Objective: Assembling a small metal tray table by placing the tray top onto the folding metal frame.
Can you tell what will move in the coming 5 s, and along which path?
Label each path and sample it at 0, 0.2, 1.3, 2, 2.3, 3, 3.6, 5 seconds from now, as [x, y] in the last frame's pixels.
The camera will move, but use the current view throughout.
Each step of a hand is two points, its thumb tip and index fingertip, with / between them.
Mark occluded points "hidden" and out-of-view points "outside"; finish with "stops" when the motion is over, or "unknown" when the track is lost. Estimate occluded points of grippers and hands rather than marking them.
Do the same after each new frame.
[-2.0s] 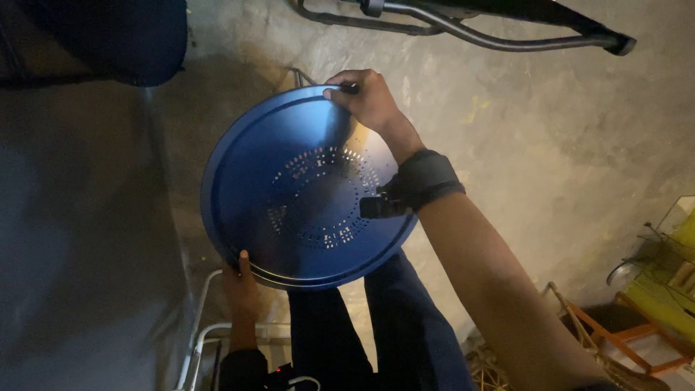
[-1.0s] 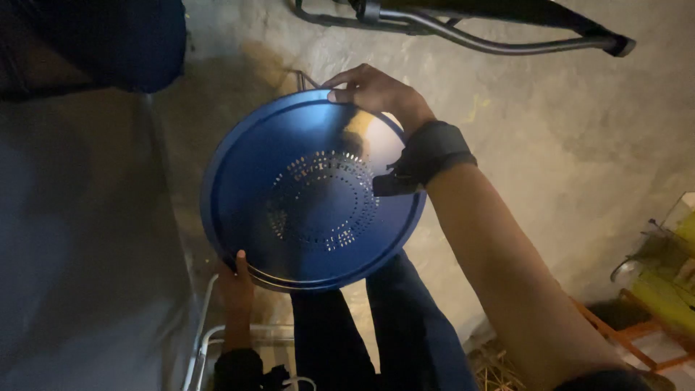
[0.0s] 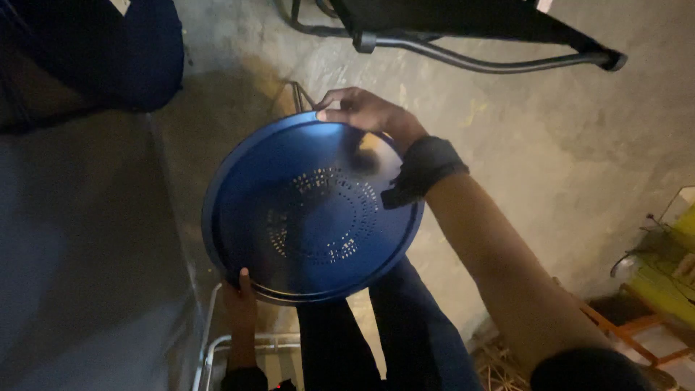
left hand: [246, 273]/[233, 276] [241, 274]/[228, 270] [239, 269]/[222, 263] [251, 266]/[237, 265] [243, 260]/[218, 251] [247, 263]/[241, 264] [249, 253]/[226, 242] [234, 254]/[227, 251]
right hand: [317, 122]/[315, 117] [315, 124]/[317, 116] [421, 190]/[417, 187] [423, 189]/[421, 182] [424, 189]/[425, 183] [418, 195]/[422, 177] [419, 191]/[423, 168] [304, 107]/[308, 103]

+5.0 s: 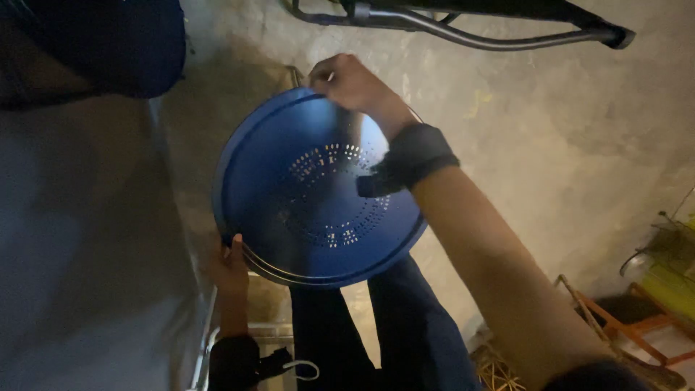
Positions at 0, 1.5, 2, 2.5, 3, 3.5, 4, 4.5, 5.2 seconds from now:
round blue perforated metal tray: [320, 188] [322, 194] [323, 194] [325, 198] [322, 218] [321, 199] [315, 197] [314, 196] [317, 190]
left hand: [239, 239]/[233, 236] [234, 240]/[230, 234] [234, 237]/[234, 239] [230, 239]/[232, 242] [228, 268]/[217, 261] [227, 255]/[229, 265] [224, 247]/[219, 248] [225, 247]/[211, 247] [234, 236]/[222, 237]
right hand: [313, 86]/[316, 83] [311, 94]/[317, 84] [313, 89]/[319, 81] [312, 88]/[320, 79] [340, 121]/[342, 116] [325, 96]/[329, 89] [319, 93]/[337, 72] [317, 95]/[329, 86] [381, 101]/[389, 91]

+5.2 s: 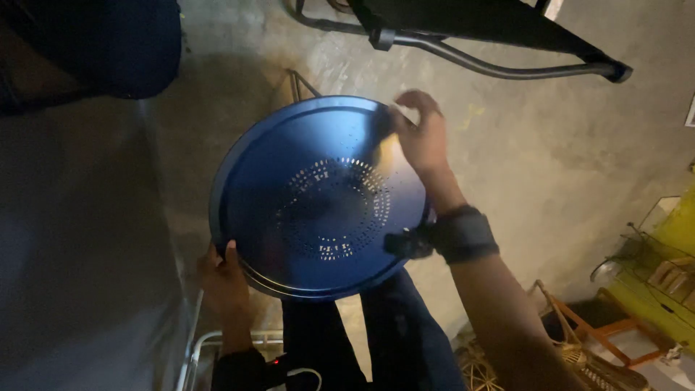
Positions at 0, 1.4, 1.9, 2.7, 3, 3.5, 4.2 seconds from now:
round blue perforated metal tray: [320, 198] [313, 191] [314, 192] [316, 184] [317, 186] [316, 186] [322, 184]
left hand: [232, 241]/[219, 242] [219, 236]/[216, 235] [213, 210]/[209, 219] [227, 239]/[215, 232] [228, 234]/[213, 234] [226, 242]/[216, 246] [236, 245]/[227, 245]
right hand: [392, 110]/[400, 101] [413, 189]/[415, 179] [409, 210]/[409, 204] [416, 181]/[420, 183] [416, 182]/[425, 186] [425, 189]/[426, 179] [431, 181]/[427, 170]

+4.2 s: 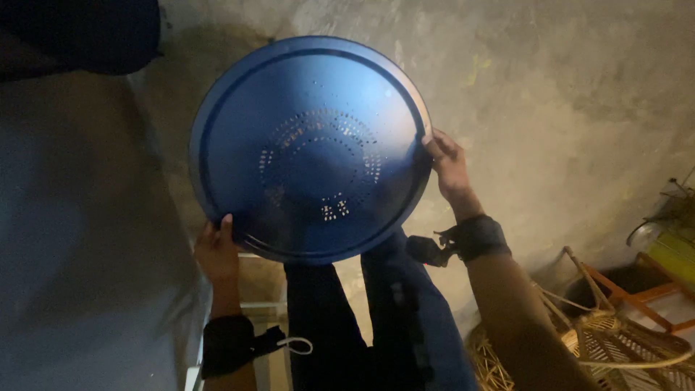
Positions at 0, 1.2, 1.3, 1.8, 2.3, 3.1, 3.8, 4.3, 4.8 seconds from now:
round blue perforated metal tray: [311, 150] [305, 151] [303, 150] [300, 136] [304, 107] [302, 99] [296, 101] stops
left hand: [228, 217]/[222, 218] [271, 248]/[263, 234] [285, 258]/[287, 241] [326, 242]/[323, 233] [338, 220]/[340, 219] [334, 213]/[336, 212] stops
right hand: [426, 139]/[422, 129] [394, 184]/[390, 183] [388, 193]/[385, 186] [385, 187]/[384, 182] [367, 202]/[363, 190] [362, 196]/[361, 190] stops

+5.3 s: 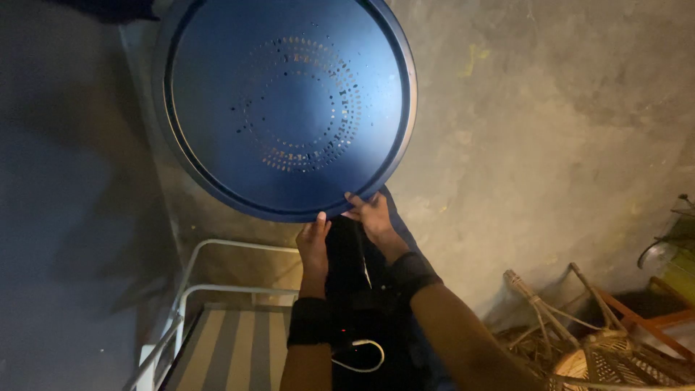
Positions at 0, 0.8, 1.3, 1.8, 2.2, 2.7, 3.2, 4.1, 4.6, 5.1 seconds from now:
round blue perforated metal tray: [286, 92] [292, 92] [285, 88] [286, 91] [284, 86] [282, 87] [282, 78] [281, 80] [294, 88] [288, 91]
left hand: [321, 214]/[324, 215] [325, 214]/[322, 232] [324, 213]/[328, 221] [323, 210]/[327, 216] [317, 208]/[318, 207] [320, 210]/[319, 206] [320, 208]/[318, 199] [320, 207]/[328, 207] [324, 206]/[327, 207] [245, 199]/[248, 203]
right hand: [349, 192]/[352, 189] [352, 193]/[355, 189] [350, 192]/[354, 182] [348, 186]/[354, 177] [355, 185]/[354, 183] [355, 183]/[355, 182] [358, 178]/[356, 178] [357, 182]/[356, 178] [362, 182]/[361, 182] [404, 130]/[414, 121]

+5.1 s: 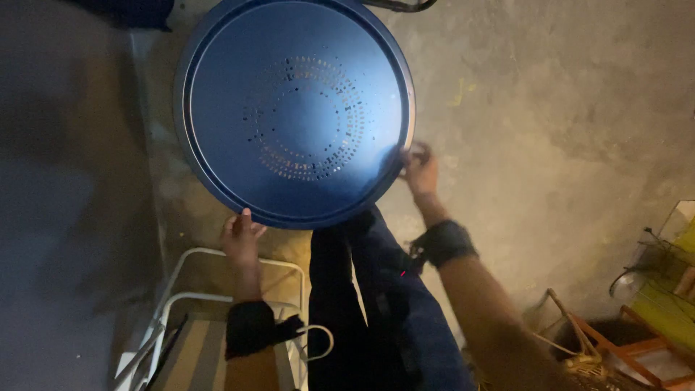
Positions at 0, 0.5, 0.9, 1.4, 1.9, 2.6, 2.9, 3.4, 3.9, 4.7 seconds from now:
round blue perforated metal tray: [295, 110] [300, 116] [297, 124] [237, 113] [197, 284] [249, 161] [251, 159] [246, 168] [258, 166] [270, 148]
left hand: [248, 209]/[249, 213] [248, 213]/[239, 211] [225, 217]/[206, 208] [171, 265]/[149, 251] [129, 305]/[105, 296] [245, 291]/[239, 281] [275, 283]/[276, 275] [292, 278]/[294, 273] [304, 274]/[307, 272] [326, 257]/[333, 262]
right hand: [401, 150]/[410, 143] [409, 116]/[415, 95] [412, 125]/[419, 97] [417, 122]/[427, 80] [441, 227]/[437, 191] [380, 66]/[378, 44] [277, 34]/[271, 31] [231, 45]/[226, 32] [236, 44]/[232, 29] [295, 33]/[304, 15]

